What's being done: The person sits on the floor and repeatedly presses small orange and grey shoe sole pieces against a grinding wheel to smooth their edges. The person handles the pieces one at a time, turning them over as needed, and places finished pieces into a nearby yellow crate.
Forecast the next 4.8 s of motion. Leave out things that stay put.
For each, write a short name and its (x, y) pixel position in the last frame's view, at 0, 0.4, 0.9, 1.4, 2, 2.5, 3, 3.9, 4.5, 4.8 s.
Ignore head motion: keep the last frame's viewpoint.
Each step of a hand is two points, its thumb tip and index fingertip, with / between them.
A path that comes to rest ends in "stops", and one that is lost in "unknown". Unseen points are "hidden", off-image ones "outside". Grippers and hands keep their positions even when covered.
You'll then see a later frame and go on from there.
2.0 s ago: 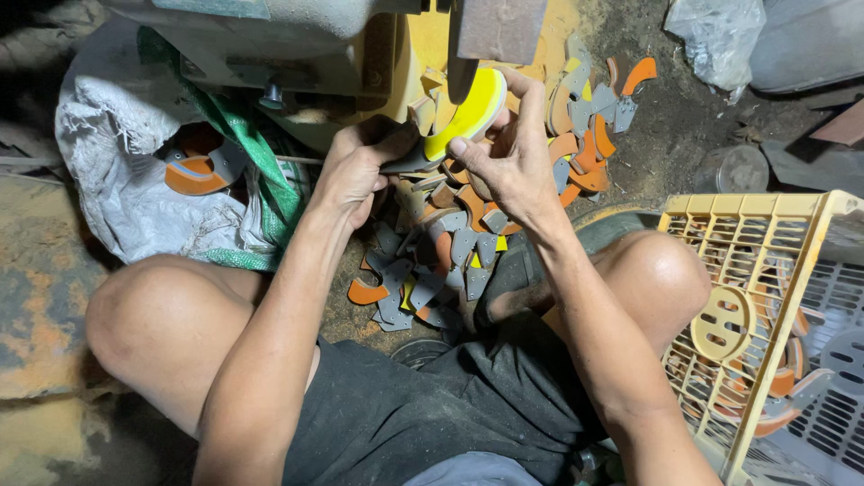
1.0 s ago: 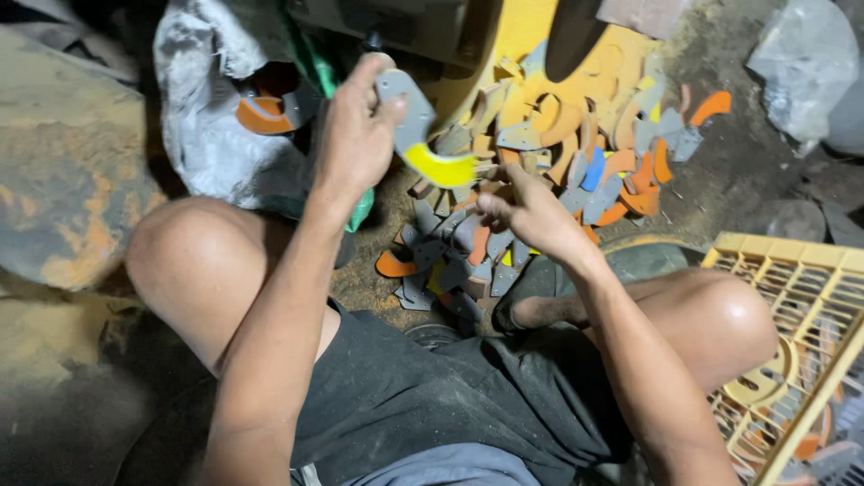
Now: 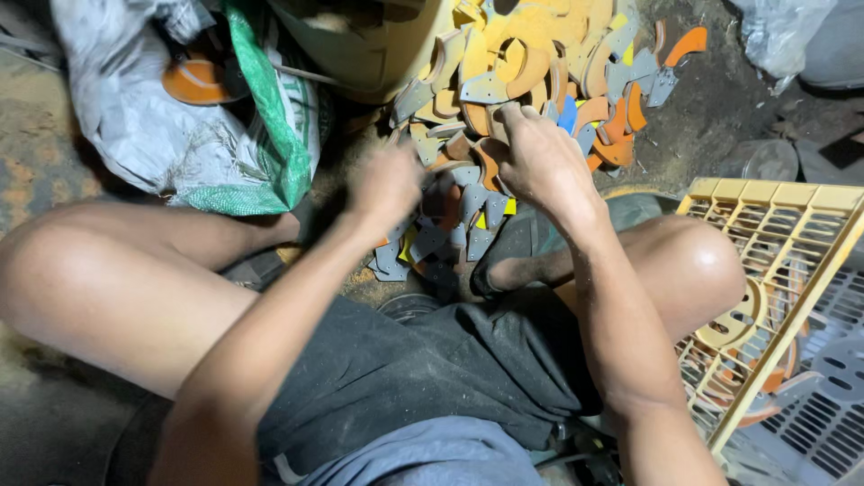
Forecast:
brown and grey curved piece with orange striped edge: hidden (459, 175) (550, 106) (567, 67) (576, 65) (564, 71) (569, 65) (540, 69) stops
left hand: (408, 176)/(403, 168) (440, 187)/(436, 159) (543, 175)/(537, 157) (577, 120)/(577, 109) (574, 93)/(579, 109) (559, 121)/(566, 121) (524, 144)/(508, 91) (575, 121)/(567, 107) (557, 156)/(553, 177) (556, 145)/(537, 179)
right hand: (497, 152)/(507, 126) (508, 170)/(507, 143) (574, 74)/(556, 67) (563, 8)/(551, 13) outside (560, 9)/(544, 4) (611, 22)/(593, 33) (555, 41)/(549, 8) stops

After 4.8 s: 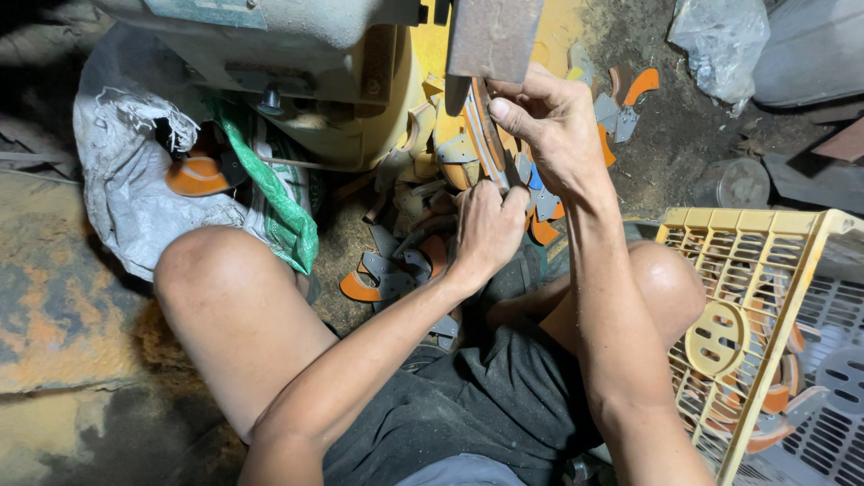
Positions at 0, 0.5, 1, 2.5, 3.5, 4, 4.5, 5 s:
brown and grey curved piece with orange striped edge: (487, 138) (481, 136) (477, 135) (476, 121) (505, 121) (489, 88) stops
left hand: (516, 194)/(504, 226) (506, 191)/(492, 220) (498, 187)/(488, 215) (486, 156)/(482, 187) (470, 198)/(461, 154) (478, 119)/(486, 126) (477, 112)/(490, 124) (477, 107)/(496, 119)
right hand: (489, 111)/(486, 82) (487, 111)/(488, 84) (486, 103)/(487, 70) (490, 79)/(496, 55) (507, 127)/(504, 127) (532, 69)/(504, 80) (526, 67)/(508, 73) (522, 58)/(516, 82)

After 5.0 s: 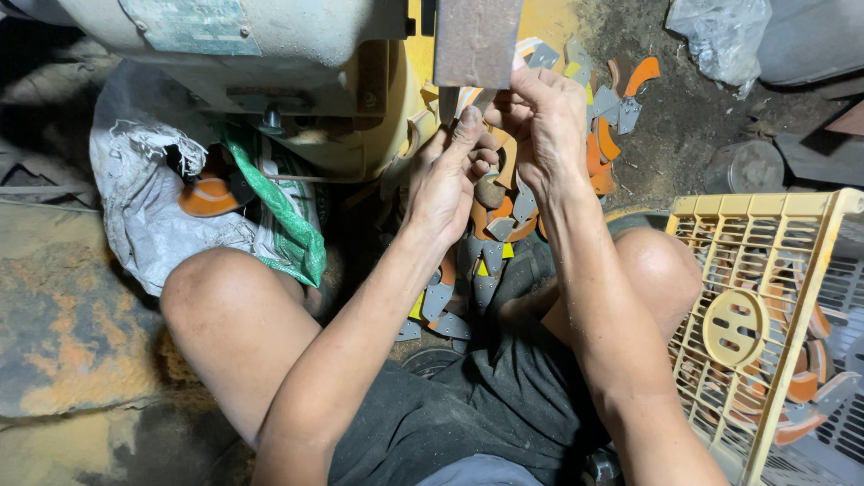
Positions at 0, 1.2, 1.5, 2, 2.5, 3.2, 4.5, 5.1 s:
brown and grey curved piece with orange striped edge: (474, 94) (468, 104) (464, 106) (460, 120) (459, 134) (460, 135) (490, 164) (473, 110)
left hand: (469, 116)/(491, 125) (470, 127)/(492, 121) (469, 132)/(493, 127) (471, 141)/(492, 135) (476, 152)/(495, 152) (481, 157)/(502, 157) (458, 205)/(439, 180) (448, 150)/(437, 142)
right hand: (512, 64)/(508, 87) (486, 65)/(491, 70) (478, 77)/(480, 72) (461, 94)/(464, 70) (457, 102)/(456, 82) (455, 101)/(453, 86) (546, 94)/(495, 140) (478, 120)/(507, 56)

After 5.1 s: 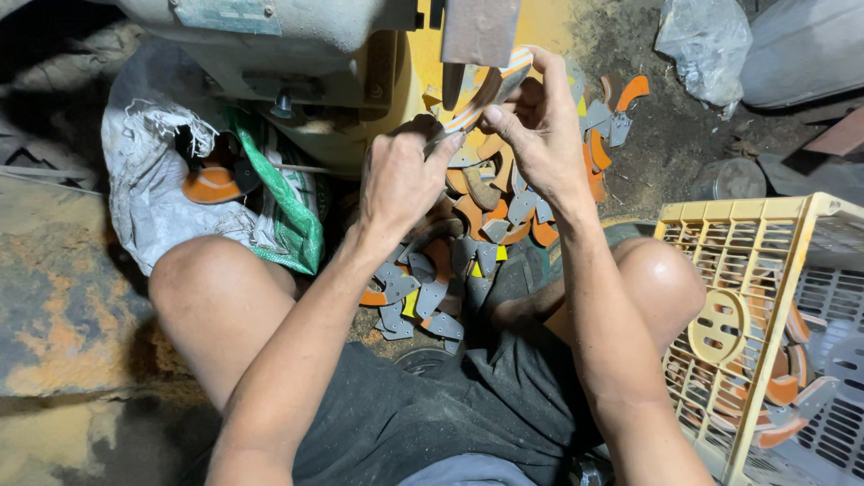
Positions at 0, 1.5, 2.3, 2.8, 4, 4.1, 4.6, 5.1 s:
brown and grey curved piece with orange striped edge: (481, 100) (465, 104) (461, 110) (458, 115) (491, 129) (494, 121) (479, 105) (475, 108)
left hand: (457, 136)/(446, 129) (447, 136)/(438, 135) (439, 144)/(426, 153) (434, 147)/(422, 157) (451, 149)/(448, 133) (452, 143)/(450, 128) (442, 121)/(446, 125) (437, 123)/(437, 123)
right hand: (486, 109)/(514, 51) (471, 104)/(491, 54) (463, 117)/(475, 84) (460, 127)/(468, 90) (511, 122)/(523, 72) (507, 123)/(522, 53) (492, 99)/(506, 36) (484, 101)/(501, 44)

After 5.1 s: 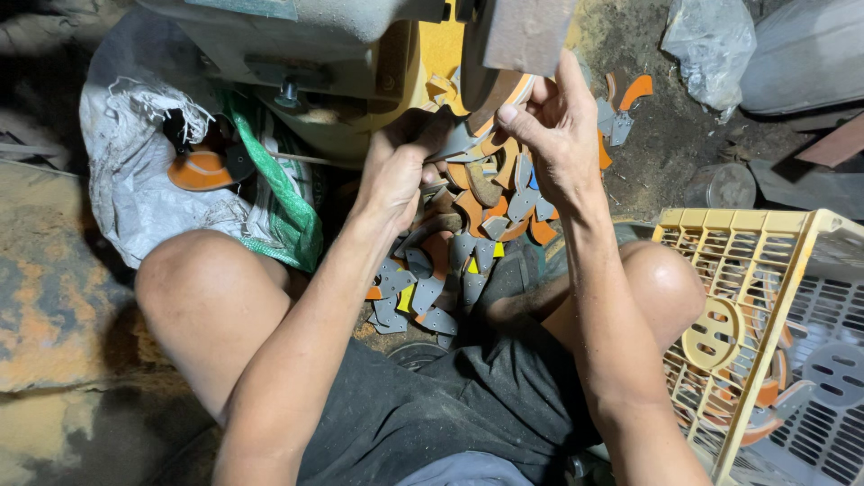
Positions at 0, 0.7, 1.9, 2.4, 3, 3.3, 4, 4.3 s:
brown and grey curved piece with orange striped edge: (486, 113) (476, 120) (474, 150) (489, 125) (475, 120) (475, 125) (391, 181) (358, 178)
left hand: (444, 125)/(443, 125) (426, 127)/(429, 133) (416, 153)/(420, 136) (434, 127)/(431, 120) (416, 118)/(421, 122) (415, 122)/(421, 123) (346, 180)/(344, 154) (163, 202)/(162, 187)
right hand: (500, 108)/(519, 48) (480, 131)/(518, 79) (474, 171)/(508, 125) (495, 144)/(517, 81) (467, 136)/(497, 84) (466, 144)/(498, 91) (444, 199)/(453, 165) (441, 225)/(446, 198)

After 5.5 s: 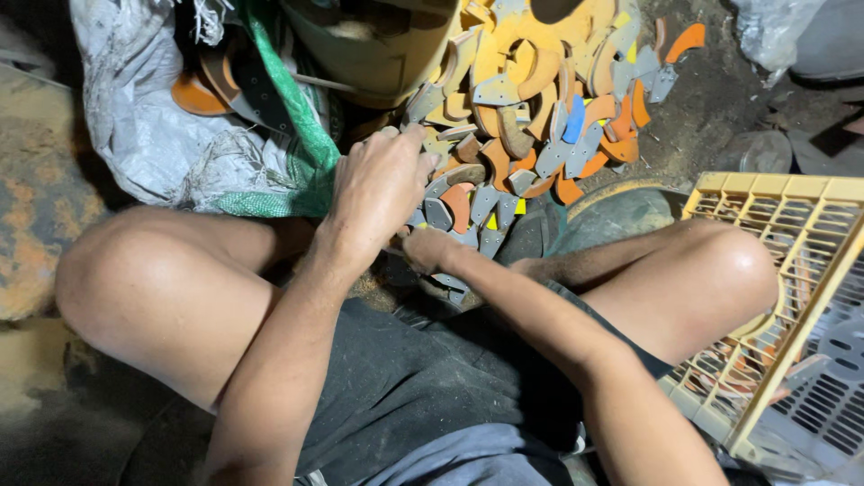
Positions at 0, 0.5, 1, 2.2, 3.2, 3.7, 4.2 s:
orange and grey curved piece: (397, 240) (518, 150) (625, 95) (653, 32) (608, 47) (611, 54) (608, 58)
left hand: (434, 155)/(416, 145) (519, 201)/(509, 172) (584, 165)/(580, 163) (619, 121)/(623, 129) (577, 119)/(573, 86) (599, 137)/(598, 111) (583, 160)/(572, 170)
right hand: (414, 256)/(414, 247) (516, 202)/(505, 189) (622, 63)/(599, 55) (621, 4)/outside (606, 45)/outside (617, 32)/outside (612, 35)/outside

